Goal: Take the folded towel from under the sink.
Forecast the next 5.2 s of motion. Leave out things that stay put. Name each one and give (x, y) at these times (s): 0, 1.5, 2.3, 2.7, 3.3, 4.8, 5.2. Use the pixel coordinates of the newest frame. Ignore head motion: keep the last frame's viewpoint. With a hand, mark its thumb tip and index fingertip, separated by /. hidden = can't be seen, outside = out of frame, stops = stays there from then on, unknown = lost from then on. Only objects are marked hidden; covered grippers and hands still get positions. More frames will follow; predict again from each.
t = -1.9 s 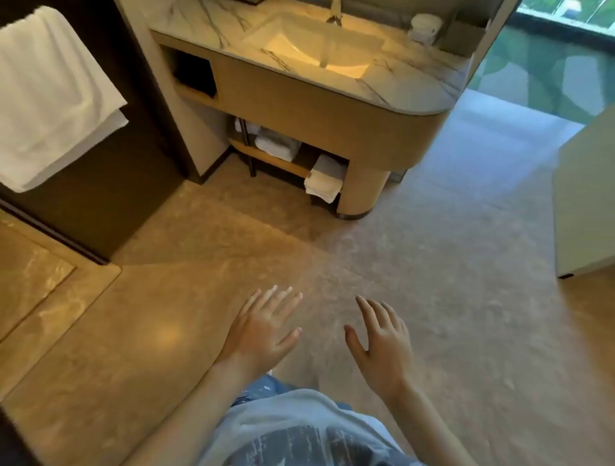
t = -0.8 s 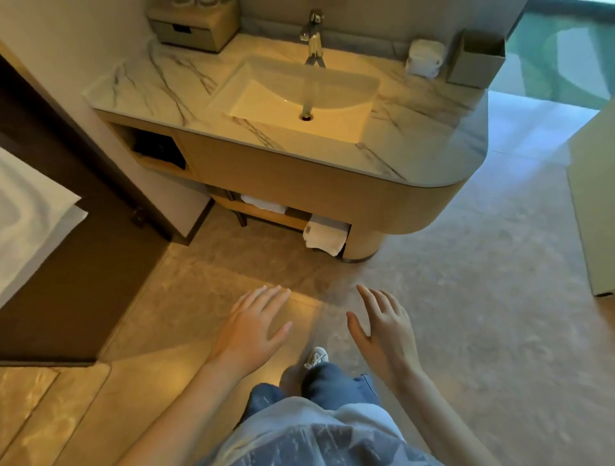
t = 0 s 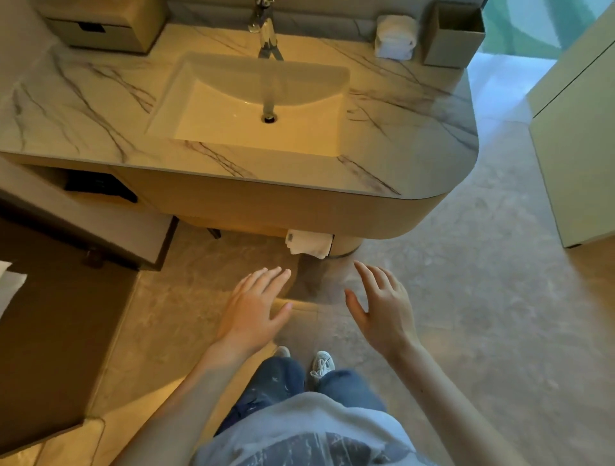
white towel with a label: (309, 243) (309, 243) (309, 243) (309, 243) (306, 245) (305, 259) (302, 267)
left hand: (290, 300)/(288, 270) (296, 282)/(296, 269) (305, 240)/(303, 226) (304, 242)/(303, 228) (299, 246)/(295, 236) (298, 264)/(296, 252) (293, 275)/(292, 261)
right hand: (350, 289)/(359, 267) (315, 280)/(320, 269) (317, 242)/(321, 232) (316, 243)/(321, 234) (317, 247)/(319, 241) (315, 263)/(321, 249) (312, 274)/(317, 260)

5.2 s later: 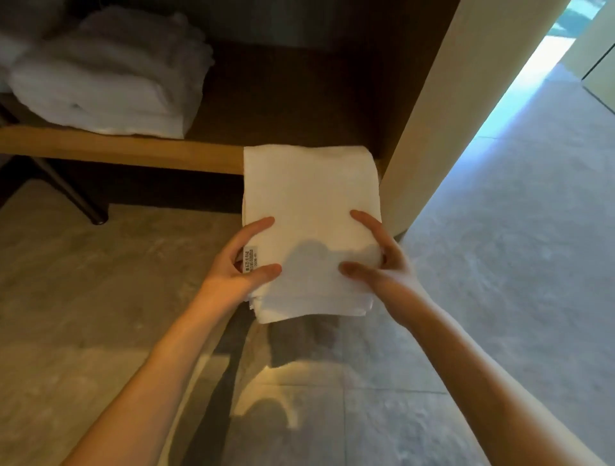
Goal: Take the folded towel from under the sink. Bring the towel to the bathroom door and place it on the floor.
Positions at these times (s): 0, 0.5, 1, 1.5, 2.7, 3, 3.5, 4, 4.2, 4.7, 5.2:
white towel with a label: (310, 231) (340, 277) hidden hidden hidden hidden hidden hidden hidden hidden hidden
left hand: (278, 270)/(273, 224) (260, 373)/(245, 231) unknown
right hand: (340, 263)/(355, 214) (430, 345)/(458, 203) unknown

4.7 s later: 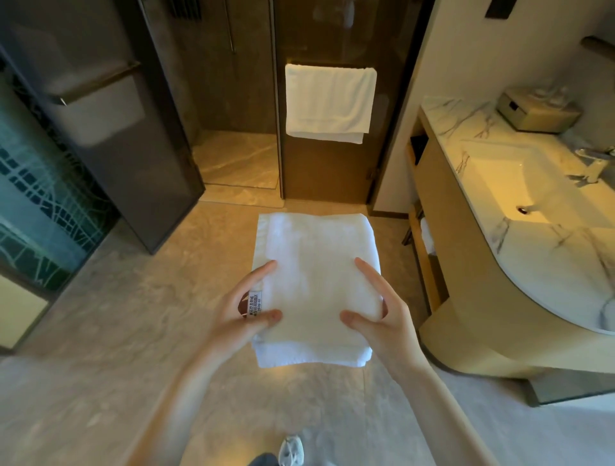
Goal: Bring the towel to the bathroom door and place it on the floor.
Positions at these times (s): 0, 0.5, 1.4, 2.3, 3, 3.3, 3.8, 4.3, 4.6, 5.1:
white towel with a label: (314, 288) (336, 366) (175, 383) (100, 266) (162, 184) (163, 168) (152, 137) (182, 126) (201, 127) (221, 168)
left hand: (282, 315)/(276, 266) (304, 416)/(297, 357) (108, 451)/(91, 386) (40, 283)/(32, 241) (124, 181)/(122, 151) (127, 164)/(125, 138) (118, 130)/(118, 106) (156, 121)/(156, 100) (178, 116)/(178, 104) (203, 161)/(205, 149)
right hand: (344, 318)/(356, 263) (380, 414)/(389, 347) (197, 426)/(200, 360) (106, 279)/(104, 233) (169, 186)/(175, 153) (165, 167)/(172, 137) (150, 133)/(160, 109) (182, 116)/(189, 96) (201, 117)/(209, 100) (222, 164)/(227, 149)

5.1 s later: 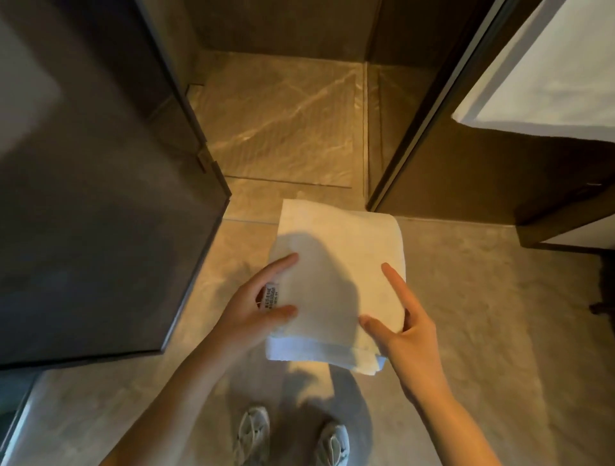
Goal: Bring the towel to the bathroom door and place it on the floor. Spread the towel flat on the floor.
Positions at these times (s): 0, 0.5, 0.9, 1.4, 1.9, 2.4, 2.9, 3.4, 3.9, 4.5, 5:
white towel with a label: (334, 285) (314, 291) (310, 293) (310, 296) (311, 296) (311, 296) (311, 296) (311, 296) (310, 297) stops
left hand: (297, 309)/(297, 258) (294, 302)/(295, 280) (295, 305)/(293, 286) (300, 300)/(298, 280) (307, 294)/(303, 277) (307, 317)/(308, 299) (300, 320)/(303, 305) (300, 314)/(303, 306) (301, 309)/(304, 299) (294, 311)/(301, 300) (289, 309)/(306, 300)
right hand: (364, 319)/(385, 269) (323, 304)/(330, 284) (319, 306)/(325, 288) (318, 297)/(326, 281) (312, 293)/(319, 278) (321, 298)/(322, 285) (324, 328)/(321, 311) (324, 313)/(324, 311) (322, 319)/(321, 310) (322, 313)/(321, 304) (321, 304)/(319, 295)

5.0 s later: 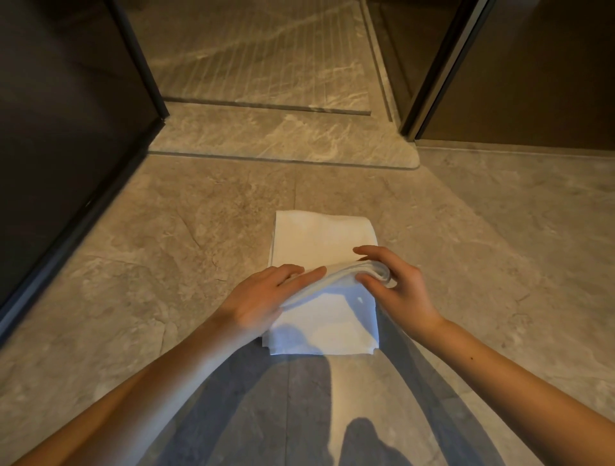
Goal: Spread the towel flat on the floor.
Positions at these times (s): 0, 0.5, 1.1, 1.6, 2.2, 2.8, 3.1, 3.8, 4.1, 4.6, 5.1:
white towel with a label: (323, 282) (320, 284) (315, 336) (315, 277) (314, 271) (315, 263) (314, 258) (312, 270) stops
left hand: (281, 300)/(321, 268) (296, 247)/(314, 247) (287, 286)/(306, 262) (294, 186)/(302, 167) (309, 191)/(306, 159) (310, 208)/(300, 182) (310, 200)/(301, 175) (293, 272)/(284, 238) (283, 264)/(274, 233) (285, 242)/(294, 222) (295, 238)/(304, 203)
right hand: (359, 274)/(357, 248) (373, 257)/(357, 255) (380, 286)/(362, 264) (364, 188)/(360, 170) (341, 185)/(344, 162) (317, 208)/(324, 183) (315, 201)/(322, 176) (304, 268)/(310, 237) (303, 269)/(310, 237) (261, 311)/(260, 293) (283, 304)/(273, 262)

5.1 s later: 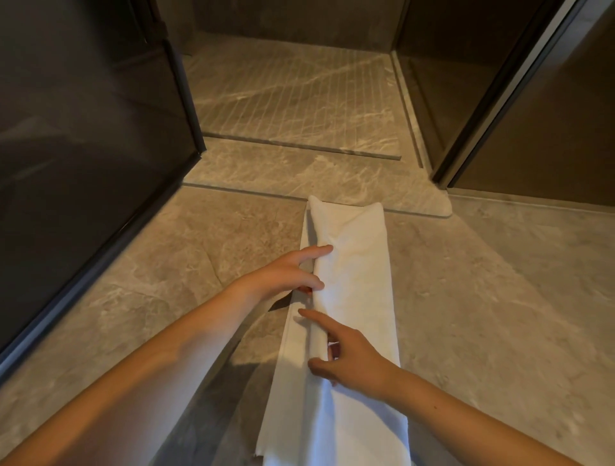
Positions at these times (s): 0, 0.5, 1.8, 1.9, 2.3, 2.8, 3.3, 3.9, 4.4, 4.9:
white towel with a label: (341, 325) (371, 320) (404, 335) (404, 335) (404, 335) (362, 336) (258, 322) (247, 309) (247, 311) (243, 314)
left hand: (323, 286)/(334, 248) (412, 285)/(428, 240) (437, 322)/(434, 289) (422, 315)/(418, 284) (364, 305)/(359, 274) (301, 326)/(300, 291) (191, 313)/(194, 278) (188, 322)/(186, 288) (149, 322)/(141, 298) (147, 325)/(156, 286)
right hand: (306, 360)/(298, 311) (404, 365)/(394, 295) (453, 350)/(467, 321) (453, 350)/(466, 321) (452, 349)/(464, 320) (388, 351)/(396, 317) (263, 338)/(281, 301) (266, 326)/(281, 289) stops

